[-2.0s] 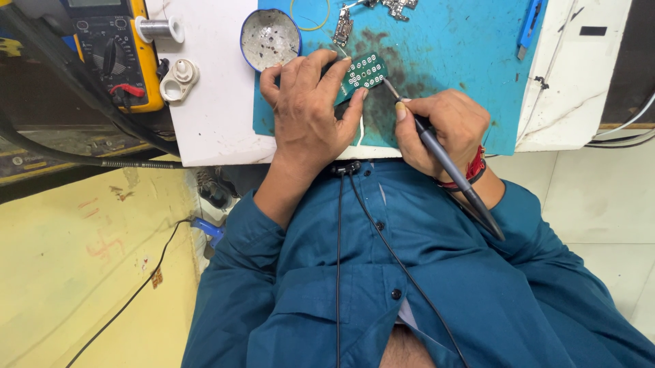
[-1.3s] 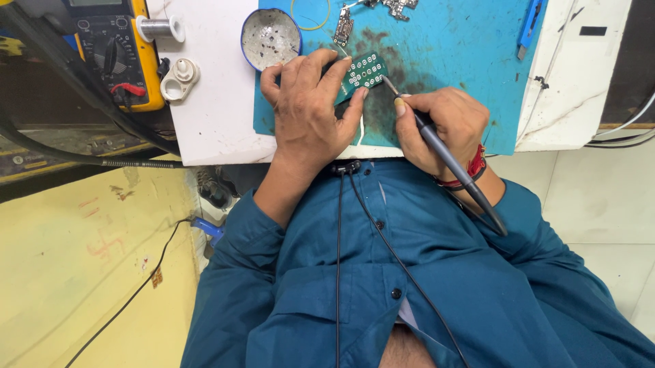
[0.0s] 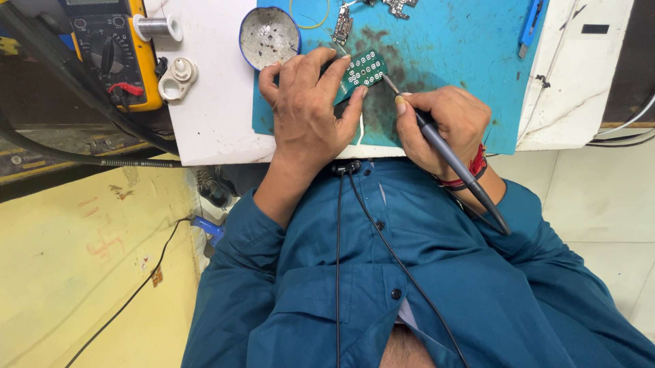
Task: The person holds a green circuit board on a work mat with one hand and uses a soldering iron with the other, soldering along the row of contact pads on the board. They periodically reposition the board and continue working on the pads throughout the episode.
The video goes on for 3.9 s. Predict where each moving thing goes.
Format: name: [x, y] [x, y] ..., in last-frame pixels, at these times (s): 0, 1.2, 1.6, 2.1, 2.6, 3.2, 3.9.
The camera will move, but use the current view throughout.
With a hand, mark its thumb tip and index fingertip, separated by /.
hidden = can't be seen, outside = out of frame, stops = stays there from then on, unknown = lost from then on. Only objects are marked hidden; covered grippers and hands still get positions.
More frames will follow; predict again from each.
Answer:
grey soldering iron: [440, 145] [439, 146] [446, 130] [449, 134] [441, 145] [434, 150] [431, 151]
right hand: [402, 102]/[408, 101] [402, 105]/[406, 104] [407, 91]/[422, 80] [411, 97]/[418, 94] [405, 105]/[411, 103] [403, 109]/[406, 106] [399, 109]/[405, 107]

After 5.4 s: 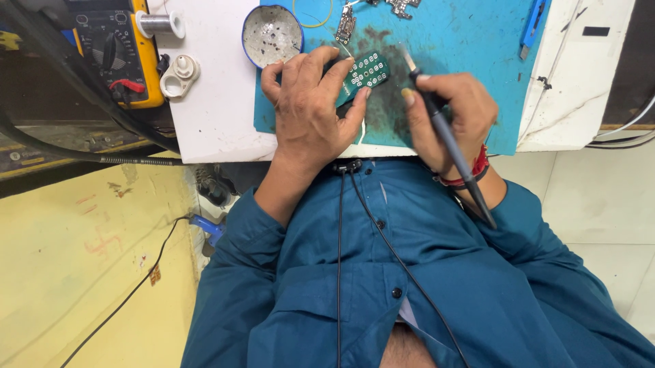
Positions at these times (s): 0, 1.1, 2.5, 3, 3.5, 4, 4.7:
right hand: [409, 92]/[425, 81] [413, 100]/[422, 92] [408, 106]/[416, 101] [407, 104]/[414, 99] [408, 105]/[414, 100] [409, 106]/[417, 103] [406, 105]/[413, 99]

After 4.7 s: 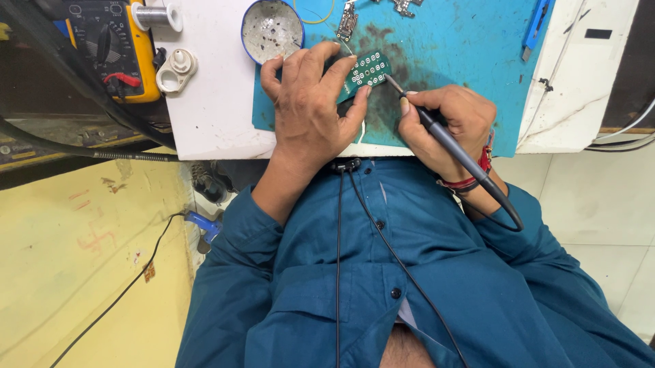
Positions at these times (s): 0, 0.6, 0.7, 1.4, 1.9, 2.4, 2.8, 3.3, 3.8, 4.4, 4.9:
green circuit board: [363, 74] [364, 75] [365, 76] [363, 77] [364, 76] [365, 78] [364, 82] [357, 85] stops
grey soldering iron: [446, 140] [444, 126] [451, 126] [445, 133] [443, 138] [441, 142] [444, 139] [458, 135] [454, 135] [449, 141] [444, 143]
left hand: [366, 92]/[350, 59] [367, 92]/[350, 61] [367, 92]/[350, 62] [368, 92]/[352, 62] [367, 93]/[352, 63] [367, 94]/[352, 63] [366, 100]/[353, 67] [353, 107]/[348, 72] [365, 106]/[362, 88] [366, 107]/[360, 94] [363, 103]/[359, 94]
right hand: [406, 104]/[413, 99] [409, 95]/[427, 82] [405, 99]/[423, 83] [397, 99]/[410, 90] [396, 101]/[406, 94] [395, 105]/[405, 96] [402, 99]/[418, 88] [417, 99]/[426, 95] [412, 99]/[420, 94] [404, 104]/[411, 100] [401, 105]/[407, 101]

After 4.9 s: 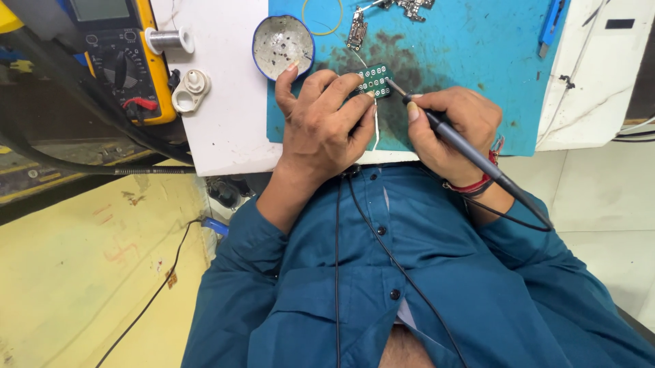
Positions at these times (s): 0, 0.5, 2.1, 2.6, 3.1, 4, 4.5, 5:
grey soldering iron: [458, 142] [454, 146] [456, 142] [642, 22] [572, 66] [482, 122] [462, 139] [463, 140]
right hand: [412, 106]/[418, 102] [411, 109]/[418, 105] [408, 104]/[416, 99] outside [574, 2]/outside [436, 89]/[445, 85] [420, 102]/[429, 98] [415, 103]/[424, 100]

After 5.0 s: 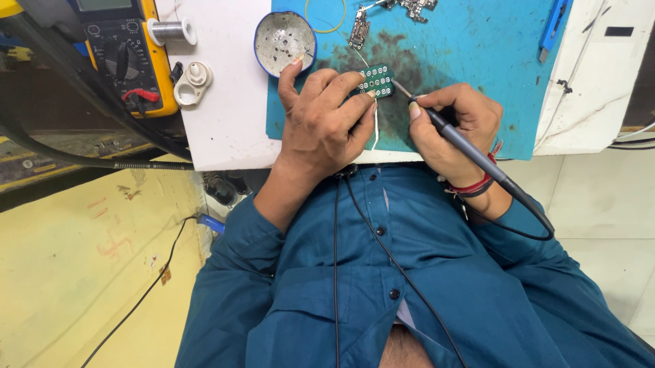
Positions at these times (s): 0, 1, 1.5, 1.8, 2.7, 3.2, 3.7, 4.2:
grey soldering iron: [462, 143] [461, 143] [458, 145] [459, 142] [463, 132] [451, 146] stops
right hand: [415, 104]/[424, 101] [414, 107]/[422, 102] [412, 107]/[420, 102] [411, 104]/[419, 99] [413, 98]/[427, 89] [401, 108]/[415, 104] stops

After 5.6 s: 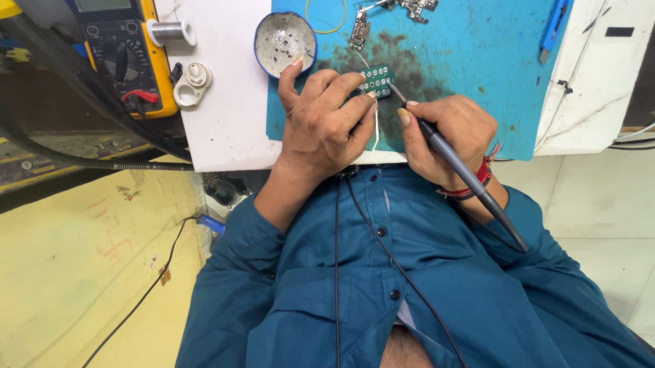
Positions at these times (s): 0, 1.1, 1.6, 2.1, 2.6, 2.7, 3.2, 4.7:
grey soldering iron: [448, 154] [452, 161] [450, 160] [450, 160] [451, 161] [451, 161] [452, 160] [466, 153]
left hand: [373, 106]/[370, 97] [373, 106]/[369, 97] [373, 105]/[369, 98] [373, 106]/[369, 99] [374, 105]/[370, 98] [374, 105]/[370, 98] [373, 107]/[369, 98] [372, 99]/[361, 54]
right hand: [401, 111]/[413, 107] [408, 117]/[416, 119] [407, 116]/[415, 118] [406, 115]/[415, 117] [407, 117]/[417, 118] [408, 117]/[418, 119] [407, 116]/[417, 118] [416, 111]/[428, 115]

